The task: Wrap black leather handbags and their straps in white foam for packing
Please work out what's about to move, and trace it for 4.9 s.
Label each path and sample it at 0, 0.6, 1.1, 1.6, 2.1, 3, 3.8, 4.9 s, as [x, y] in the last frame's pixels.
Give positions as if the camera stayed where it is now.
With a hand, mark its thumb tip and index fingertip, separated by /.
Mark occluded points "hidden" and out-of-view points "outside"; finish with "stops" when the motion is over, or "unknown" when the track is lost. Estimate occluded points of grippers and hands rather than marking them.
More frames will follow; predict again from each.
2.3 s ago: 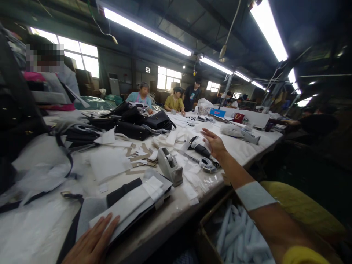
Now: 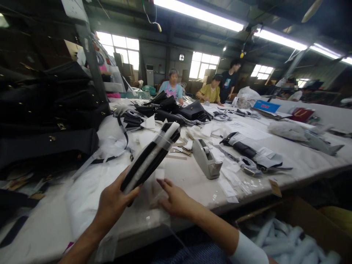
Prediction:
black handbag wrapped in white foam: [150, 161] [164, 172] [176, 178] [172, 184] [176, 181] stops
translucent plastic strip: [163, 205] hidden hidden hidden hidden hidden hidden [157, 252]
small white foam sheet: hidden hidden hidden hidden [152, 149] [160, 151] [166, 189] [168, 193]
left hand: [138, 183]/[131, 165] [146, 193]/[149, 173] [153, 199]/[167, 181] [158, 199]/[170, 189] [159, 201]/[170, 190] [158, 200]/[170, 189] [163, 200]/[167, 191] [154, 180]/[157, 178]
right hand: [161, 204]/[157, 180] [152, 209]/[151, 192] [155, 218]/[157, 210] [166, 163]/[165, 160] [155, 160]/[158, 160] [157, 149]/[159, 154] [170, 189]/[161, 191] [173, 197]/[164, 197]

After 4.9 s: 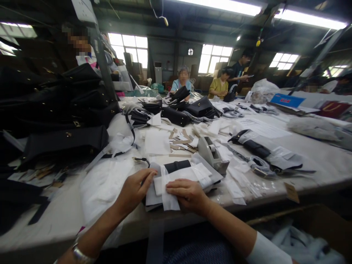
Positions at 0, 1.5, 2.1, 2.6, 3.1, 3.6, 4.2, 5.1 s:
small white foam sheet: [170, 189] [170, 195] [169, 196] [167, 188] [169, 193] [165, 186] [165, 182] [166, 182]
left hand: [156, 176]/[160, 174] [163, 197]/[167, 184] [162, 207]/[166, 193] [164, 204]/[167, 194] [167, 197]/[164, 196] [160, 199]/[166, 192] [157, 195]/[163, 194] [154, 205]/[165, 196]
right hand: [175, 193]/[165, 192] [177, 198]/[168, 198] [177, 200]/[167, 199] [182, 206]/[167, 201] [176, 205]/[169, 204] [173, 202]/[167, 194] [171, 195]/[167, 192] [169, 197]/[166, 197]

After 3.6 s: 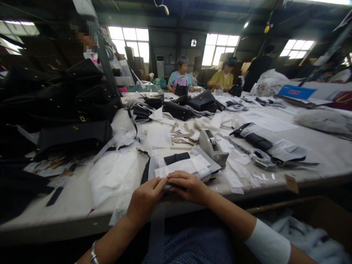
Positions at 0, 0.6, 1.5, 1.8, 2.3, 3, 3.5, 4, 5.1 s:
translucent plastic strip: [157, 229] [157, 229] [157, 229] [157, 229] [158, 218] [165, 228] [155, 192] [153, 167] [157, 159]
left hand: [161, 187]/[166, 181] [159, 184]/[163, 183] [155, 192]/[165, 184] [156, 195]/[165, 187] [154, 196]/[164, 188] [152, 195]/[164, 187] [153, 194]/[163, 186] [148, 194]/[160, 186] [155, 182]/[167, 172]
right hand: [172, 190]/[167, 182] [171, 183]/[167, 180] [169, 185]/[166, 185] [172, 200]/[165, 197] [159, 214]/[155, 214] [170, 220]/[163, 219] [171, 190]/[162, 190] [165, 175]/[168, 177] [167, 168]/[168, 164]

